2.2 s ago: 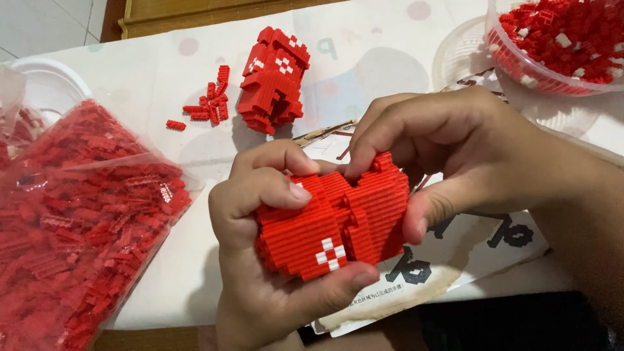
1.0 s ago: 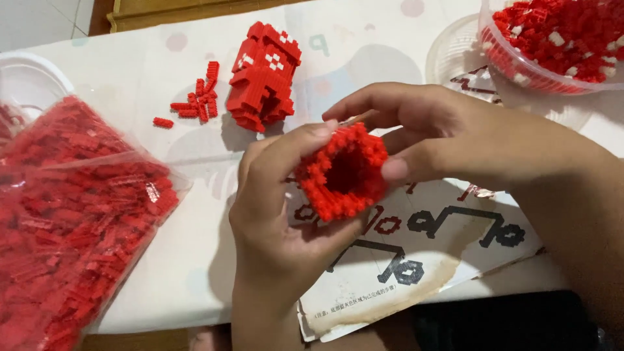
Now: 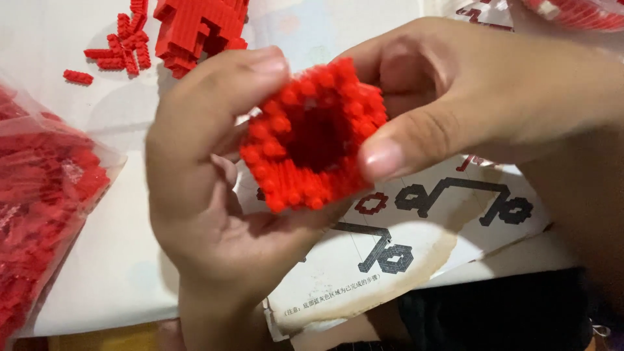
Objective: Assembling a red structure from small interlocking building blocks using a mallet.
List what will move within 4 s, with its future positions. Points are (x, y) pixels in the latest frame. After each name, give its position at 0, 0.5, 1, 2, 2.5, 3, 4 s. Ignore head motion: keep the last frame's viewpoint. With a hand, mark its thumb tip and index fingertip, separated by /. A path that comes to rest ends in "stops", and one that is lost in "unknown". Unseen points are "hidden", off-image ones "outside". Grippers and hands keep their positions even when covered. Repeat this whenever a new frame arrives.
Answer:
hollow red block structure with white flower: (314, 135) (184, 116) (278, 130) (326, 164) (333, 167) (336, 167) (306, 156)
small red brick: hidden hidden hidden hidden outside outside (407, 60)
left hand: (369, 173)/(250, 71) (317, 185)/(190, 41) (317, 195)/(263, 69) (366, 211)/(329, 86) (371, 214)/(336, 100) (380, 219)/(346, 101) (324, 191)/(305, 95)
right hand: (327, 87)/(281, 92) outside/(457, 9) outside outside outside outside (420, 67)/(398, 39)

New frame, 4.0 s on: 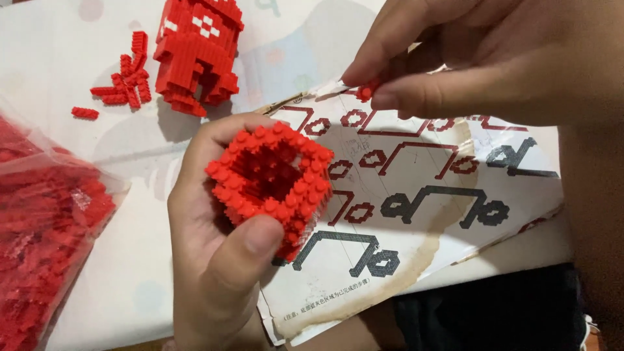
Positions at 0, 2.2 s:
hollow red block structure with white flower: (273, 185) (305, 203)
left hand: (279, 218)/(275, 130) (338, 259)/(321, 171)

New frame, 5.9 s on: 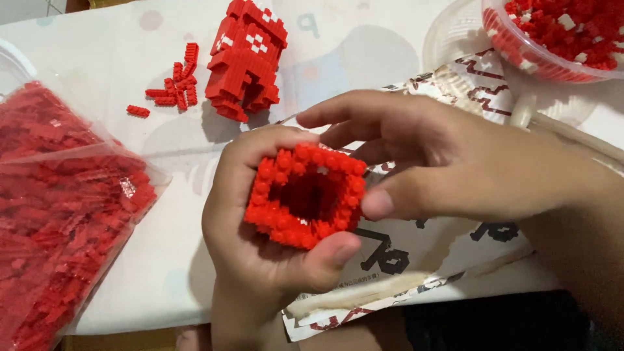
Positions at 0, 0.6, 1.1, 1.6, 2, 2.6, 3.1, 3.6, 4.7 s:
hollow red block structure with white flower: (306, 195) (313, 192) (308, 189) (313, 190) (312, 191) (315, 226) (330, 229) (331, 222) (300, 196)
left hand: (353, 239)/(304, 146) (360, 230)/(311, 142) (357, 233)/(305, 140) (366, 231)/(306, 140) (362, 227)/(304, 140) (284, 203)/(332, 151) (309, 198)/(343, 161) (328, 221)/(345, 160) (311, 207)/(281, 133)
right hand: (366, 204)/(302, 125) (355, 199)/(292, 141) (351, 192)/(292, 142) (355, 180)/(288, 134) (357, 184)/(283, 140) (394, 124)/(323, 145) (364, 187)/(305, 185) (369, 203)/(304, 183) (345, 190)/(306, 152)

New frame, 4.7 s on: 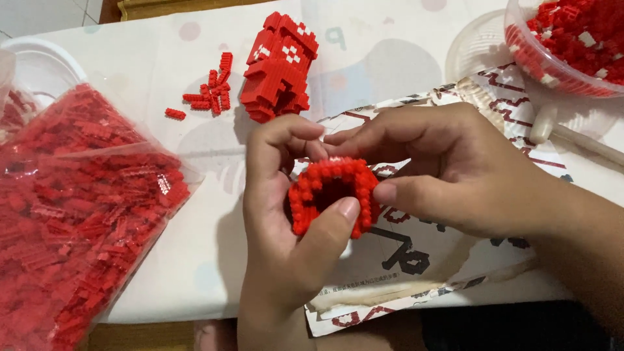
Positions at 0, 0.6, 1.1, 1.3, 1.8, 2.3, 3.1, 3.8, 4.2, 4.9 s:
hollow red block structure with white flower: (332, 195) (333, 199) (333, 200) (332, 201) (333, 205) (321, 250) (340, 262) (366, 234) (386, 244) (410, 242)
small white mallet: (579, 139) (579, 139) (579, 139) (579, 139) (579, 139) (579, 139) (579, 139) (579, 139) (579, 139) (600, 141)
left hand: (346, 204)/(319, 136) (347, 203)/(338, 168) (346, 204)/(338, 172) (343, 204)/(335, 171) (347, 202)/(338, 176) (278, 212)/(333, 191) (247, 171)/(358, 193) (403, 304)/(379, 181) (411, 283)/(417, 193) (442, 278)/(441, 198)
right hand: (374, 191)/(337, 155) (369, 196)/(329, 159) (362, 198)/(326, 161) (364, 198)/(326, 163) (365, 194)/(331, 165) (393, 220)/(355, 158) (397, 327)/(335, 201) (496, 31)/(506, 57) (621, 151)/outside outside

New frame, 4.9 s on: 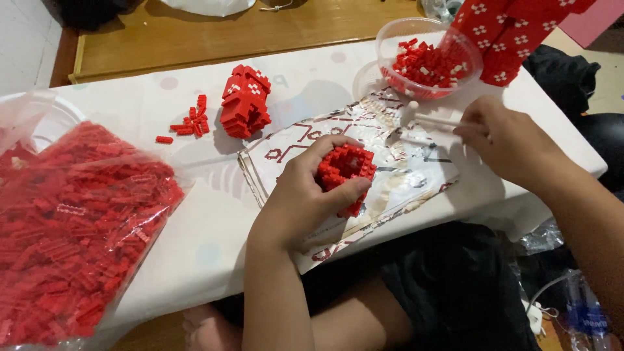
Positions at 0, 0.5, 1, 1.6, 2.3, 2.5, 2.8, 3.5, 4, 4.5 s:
hollow red block structure with white flower: (346, 177) (348, 179) (348, 180) (348, 178) (348, 180) (347, 177) (344, 169) (321, 157) (322, 158) (316, 160)
small white mallet: (439, 122) (450, 122) (466, 122) (574, 82) (488, 88) (442, 133) (432, 146) stops
left hand: (364, 184)/(359, 153) (365, 185)/(358, 154) (364, 188)/(360, 156) (364, 187)/(359, 158) (365, 189)/(360, 158) (370, 193)/(356, 151) (375, 200)/(353, 147) (357, 176)/(318, 133) (356, 177)/(317, 137) (351, 175)/(306, 136)
right hand: (461, 130)/(469, 128) (612, 97)/(575, 114) (509, 166)/(487, 172) (517, 179)/(504, 182) (505, 139)/(500, 166) (475, 146)/(483, 151) (454, 132)/(465, 118) (413, 56)/(407, 61) (397, 63)/(402, 61) (422, 48)/(415, 51)

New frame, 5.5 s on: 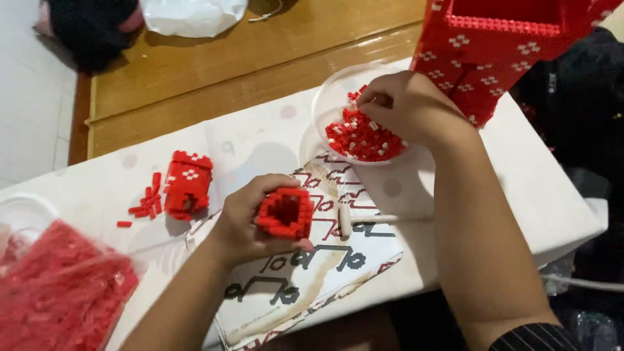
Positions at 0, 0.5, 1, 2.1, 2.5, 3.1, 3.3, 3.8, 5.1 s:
hollow red block structure with white flower: (285, 214) (288, 204) (279, 200) (286, 210) (285, 212) (288, 212) (286, 208) (292, 212) (259, 210)
left hand: (306, 255)/(294, 186) (311, 238)/(296, 179) (301, 234)/(287, 176) (308, 246)/(295, 184) (308, 246)/(293, 184) (310, 247)/(296, 185) (309, 244)/(296, 183) (298, 244)/(297, 184) (268, 236)/(269, 179)
right hand: (367, 107)/(359, 110) (357, 110)/(360, 107) (402, 146)/(404, 151) (364, 120)/(357, 126) (351, 149)/(345, 141) (349, 131)/(337, 127) (351, 129)/(340, 121) (351, 125)/(350, 129) (311, 221)/(323, 221)

